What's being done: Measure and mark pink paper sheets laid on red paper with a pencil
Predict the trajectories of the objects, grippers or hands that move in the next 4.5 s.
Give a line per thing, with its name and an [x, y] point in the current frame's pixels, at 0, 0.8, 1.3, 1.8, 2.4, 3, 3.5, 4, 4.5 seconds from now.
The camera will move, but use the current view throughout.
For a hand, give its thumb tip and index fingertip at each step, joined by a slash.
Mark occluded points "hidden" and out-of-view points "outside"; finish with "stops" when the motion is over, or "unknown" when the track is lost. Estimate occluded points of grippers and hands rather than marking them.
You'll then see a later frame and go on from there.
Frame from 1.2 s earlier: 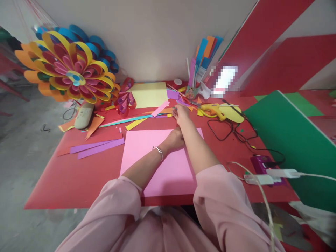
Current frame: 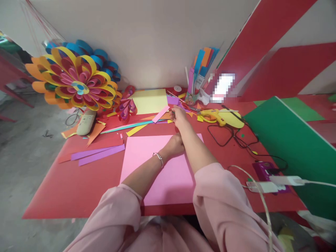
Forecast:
right hand: [170, 109]/[172, 105] [177, 126]/[175, 117] [191, 178]/[193, 164] [190, 177]/[193, 163] [190, 178]/[193, 163] [171, 182]/[168, 169] [175, 192]/[167, 181] [172, 177]/[168, 165] [179, 175]/[175, 166]

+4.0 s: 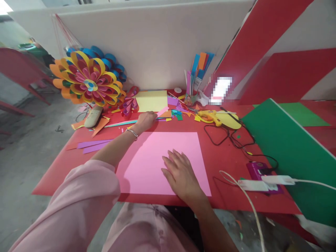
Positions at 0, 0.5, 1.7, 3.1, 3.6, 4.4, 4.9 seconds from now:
short pink paper strip: [161, 112] [164, 113] [187, 153] hidden hidden hidden hidden
left hand: [156, 121]/[156, 122] [165, 122]/[162, 119] [178, 161]/[179, 161] [183, 159]/[187, 154] [183, 159]/[187, 153] [182, 156]/[184, 147] [178, 145]/[178, 138]
right hand: [164, 168]/[162, 158] [170, 166]/[167, 158] [190, 157]/[187, 156] [186, 169]/[185, 162] [186, 167]/[187, 159] stops

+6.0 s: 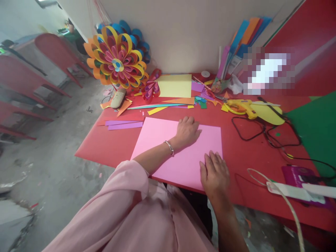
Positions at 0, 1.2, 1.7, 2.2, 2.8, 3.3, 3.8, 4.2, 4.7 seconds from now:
left hand: [200, 130]/[196, 128] [210, 144]/[214, 140] [212, 146]/[217, 140] [212, 146]/[219, 142] stops
right hand: [201, 162]/[204, 154] [208, 154]/[211, 146] [210, 154]/[212, 145] [214, 155]/[217, 144] [216, 153]/[216, 151] stops

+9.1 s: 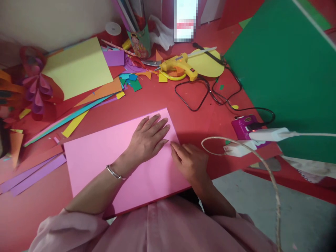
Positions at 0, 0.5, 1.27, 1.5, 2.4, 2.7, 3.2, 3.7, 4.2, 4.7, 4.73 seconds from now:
right hand: [174, 145]/[171, 145] [174, 146]/[172, 144] [174, 144]/[172, 144] [175, 145]/[172, 145] [180, 144]/[176, 140] [180, 144]/[177, 140] [174, 145]/[171, 138] [171, 104]/[169, 97] [169, 109]/[164, 103] [174, 109]/[163, 107] [174, 109]/[163, 108]

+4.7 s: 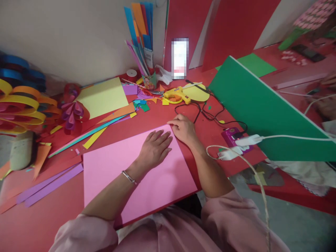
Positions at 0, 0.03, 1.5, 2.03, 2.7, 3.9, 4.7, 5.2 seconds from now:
right hand: [175, 125]/[167, 123] [175, 125]/[167, 124] [169, 123]/[168, 124] [174, 120]/[170, 119] [172, 121]/[169, 120] [177, 154]/[175, 154] [176, 155]/[175, 159] [177, 155]/[177, 157]

